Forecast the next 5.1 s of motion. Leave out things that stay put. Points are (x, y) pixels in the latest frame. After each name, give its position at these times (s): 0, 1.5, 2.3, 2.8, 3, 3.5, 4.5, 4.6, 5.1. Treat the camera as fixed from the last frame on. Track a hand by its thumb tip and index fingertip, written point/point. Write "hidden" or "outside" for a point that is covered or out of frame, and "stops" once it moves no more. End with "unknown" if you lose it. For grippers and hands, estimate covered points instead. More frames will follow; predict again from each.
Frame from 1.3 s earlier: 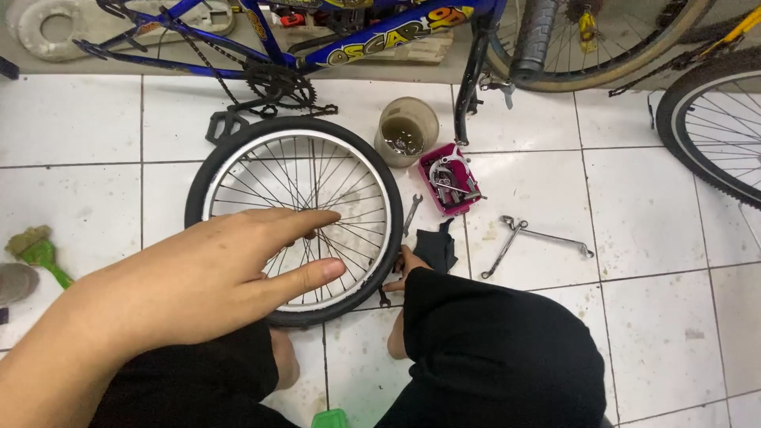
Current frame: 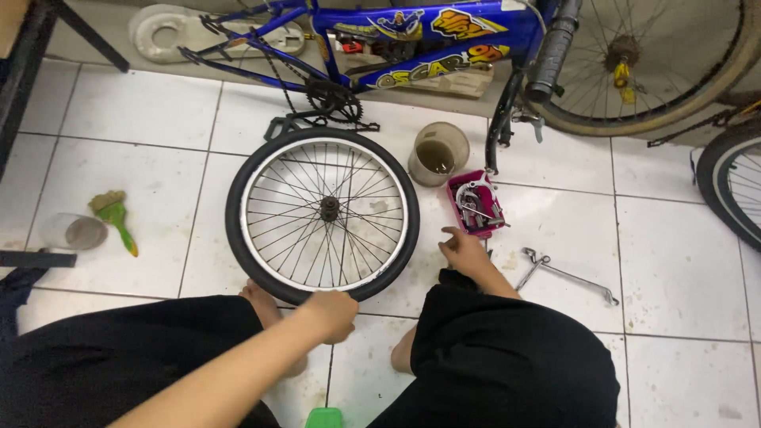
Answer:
right hand: (440, 248)/(443, 233) (428, 177)/(427, 180) (446, 175)/(444, 162) (438, 175)/(441, 170) (441, 178)/(436, 180) (436, 178)/(433, 175) (438, 141)/(435, 163) (440, 141)/(437, 164) (430, 155)/(433, 153)

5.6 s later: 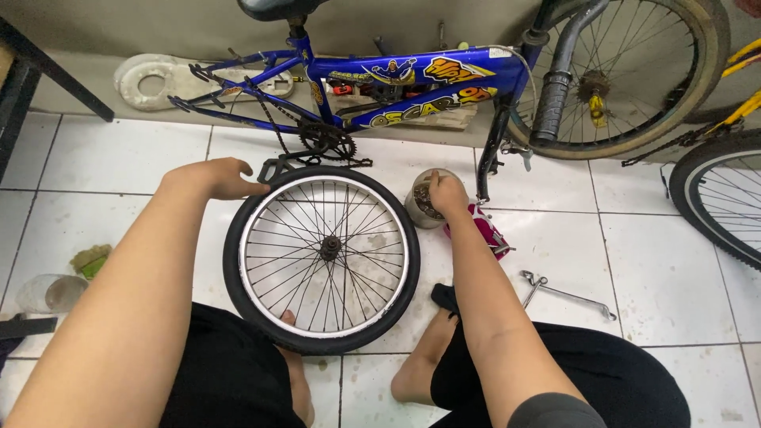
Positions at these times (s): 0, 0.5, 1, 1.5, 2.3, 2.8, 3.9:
detached bicycle wheel with black tire and white rim: (325, 256) (325, 256) (325, 256) (325, 256) (325, 256) (325, 256) (309, 205)
small yellow-brown sponge: (427, 190) (429, 187) (349, 181) (251, 235) (301, 283) (316, 230) (304, 203)
left hand: (271, 186)/(243, 173) (277, 165)/(254, 152) (279, 179)/(267, 163) (268, 197)/(264, 174) (267, 191)/(258, 171) (252, 188)/(231, 172) (261, 129)/(247, 125)
right hand: (439, 169)/(434, 193) (432, 200)/(432, 189) (341, 191)/(347, 177) (249, 242)/(250, 236) (304, 291)/(306, 286) (313, 233)/(313, 230) (303, 201)/(297, 201)

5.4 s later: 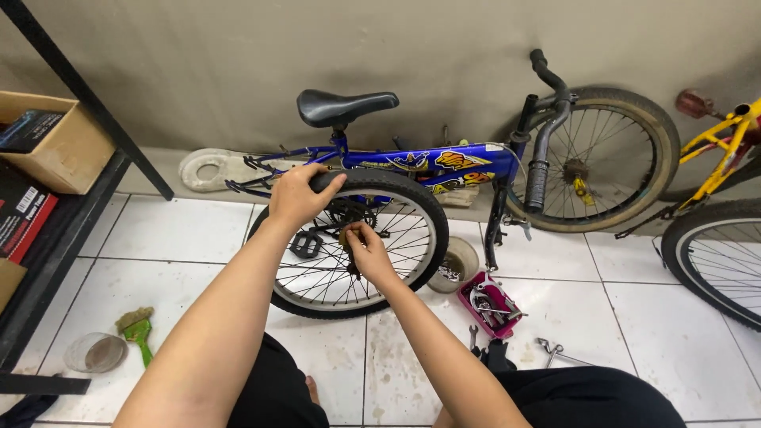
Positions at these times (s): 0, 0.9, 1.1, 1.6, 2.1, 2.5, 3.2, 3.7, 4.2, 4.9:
small yellow-brown sponge: (347, 237) (405, 206) (407, 206) (336, 207) (352, 202) (409, 202) (413, 237) (411, 223) (348, 189) (410, 196)
left hand: (343, 179)/(326, 176) (344, 174)/(326, 186) (345, 173)/(326, 185) (345, 175)/(326, 186) (343, 177)/(327, 195) (334, 171)/(320, 188) (311, 171)/(302, 182) (313, 169)/(303, 184) (323, 174)/(311, 179) (319, 172)/(305, 191)
right hand: (346, 236)/(342, 234) (404, 204)/(407, 203) (407, 203)/(411, 201) (330, 215)/(326, 208) (356, 206)/(356, 205) (415, 206)/(416, 206) (416, 241)/(419, 242) (412, 232)/(418, 229) (346, 204)/(346, 191) (405, 206)/(402, 197)

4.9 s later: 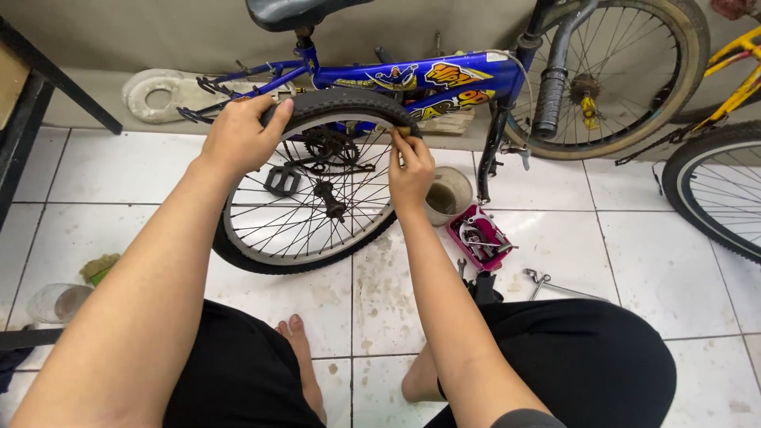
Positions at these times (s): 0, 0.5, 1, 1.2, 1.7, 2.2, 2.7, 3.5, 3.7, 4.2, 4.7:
detached bicycle wheel with black tire and white rim: (321, 187) (316, 181) (310, 180) (307, 178) (309, 182) (316, 178) (323, 185) (317, 188) stops
small yellow-brown sponge: (400, 132) (402, 186) (386, 217) (377, 225) (366, 228) (365, 226) (368, 235) (375, 221) (378, 227) (380, 211) (399, 201)
left hand: (287, 102)/(275, 127) (276, 106)/(265, 132) (269, 110)/(263, 122) (266, 105)/(259, 119) (277, 108)/(263, 120) (292, 116)/(277, 120) (307, 117)/(281, 129) (309, 125)/(277, 142) (307, 122)/(278, 141) (310, 124)/(285, 137) (306, 116)/(277, 135)
right hand: (395, 143)/(391, 133) (396, 190)/(398, 184) (382, 217)/(384, 210) (372, 228)/(375, 225) (365, 234)/(364, 225) (366, 235)/(364, 223) (370, 243)/(364, 230) (374, 229)/(370, 222) (378, 236)/(373, 226) (380, 217)/(377, 210) (401, 204)/(398, 202)

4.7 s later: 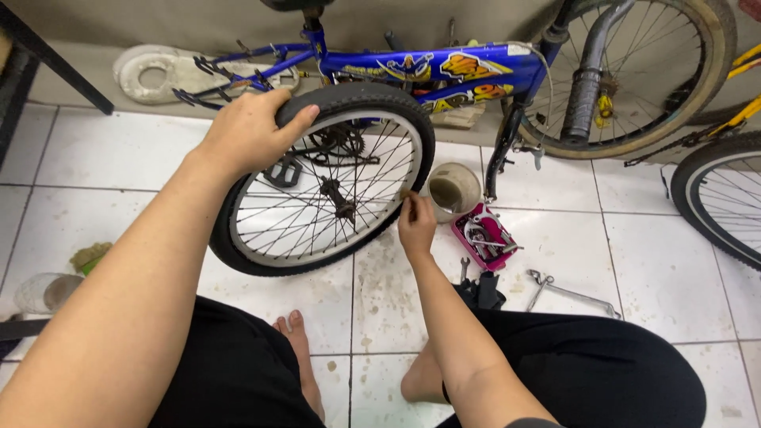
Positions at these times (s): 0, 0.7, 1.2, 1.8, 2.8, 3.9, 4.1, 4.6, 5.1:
detached bicycle wheel with black tire and white rim: (327, 185) (331, 182) (331, 173) (331, 176) (327, 168) (329, 170) (328, 172) (325, 170) (333, 173)
small yellow-brown sponge: (407, 195) (336, 114) (332, 118) (388, 122) hidden (360, 108) (385, 114) (311, 120) (322, 135)
left hand: (315, 104)/(283, 124) (306, 86)/(293, 89) (329, 89)/(315, 89) (334, 123)/(313, 93) (336, 101)/(305, 92) (323, 111)/(287, 90) (316, 111)/(283, 93) (313, 91)/(287, 92) (329, 93)/(305, 99)
right hand: (409, 198)/(406, 196) (349, 119)/(343, 98) (336, 123)/(329, 114) (391, 124)/(392, 117) (293, 147)/(297, 137) (364, 118)/(359, 114) (387, 121)/(385, 116) (315, 139)/(309, 136) (319, 134)/(319, 129)

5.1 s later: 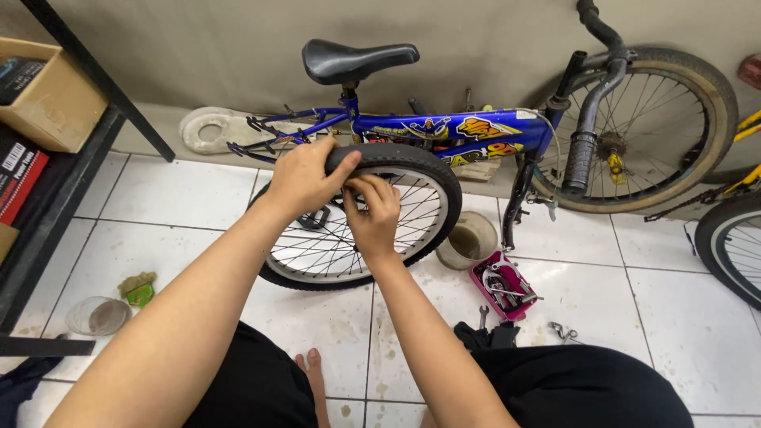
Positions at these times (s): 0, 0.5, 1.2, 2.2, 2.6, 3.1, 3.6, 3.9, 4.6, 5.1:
detached bicycle wheel with black tire and white rim: (356, 220) (357, 221) (353, 225) (340, 214) (332, 208) (332, 213) (333, 213) (335, 216) (337, 212) (348, 216)
small yellow-brown sponge: (348, 187) (378, 183) (416, 177) (415, 231) (387, 255) (369, 270) (366, 262) (367, 265) (372, 265) (363, 268)
left hand: (357, 153)/(336, 156) (364, 168)/(342, 156) (351, 177)/(332, 152) (323, 175)/(303, 156) (316, 154)/(301, 155) (328, 155)/(306, 153) (331, 163)/(308, 157) (345, 175)/(319, 163) (353, 185)/(325, 162) (370, 192)/(341, 157)
right hand: (346, 185)/(347, 182) (331, 191)/(329, 198) (419, 177)/(420, 187) (415, 235)/(416, 232) (387, 256)/(388, 255) (360, 277)/(362, 273) (369, 286)/(363, 267) (368, 275)/(366, 264) (370, 270)/(371, 263) (363, 274)/(361, 266)

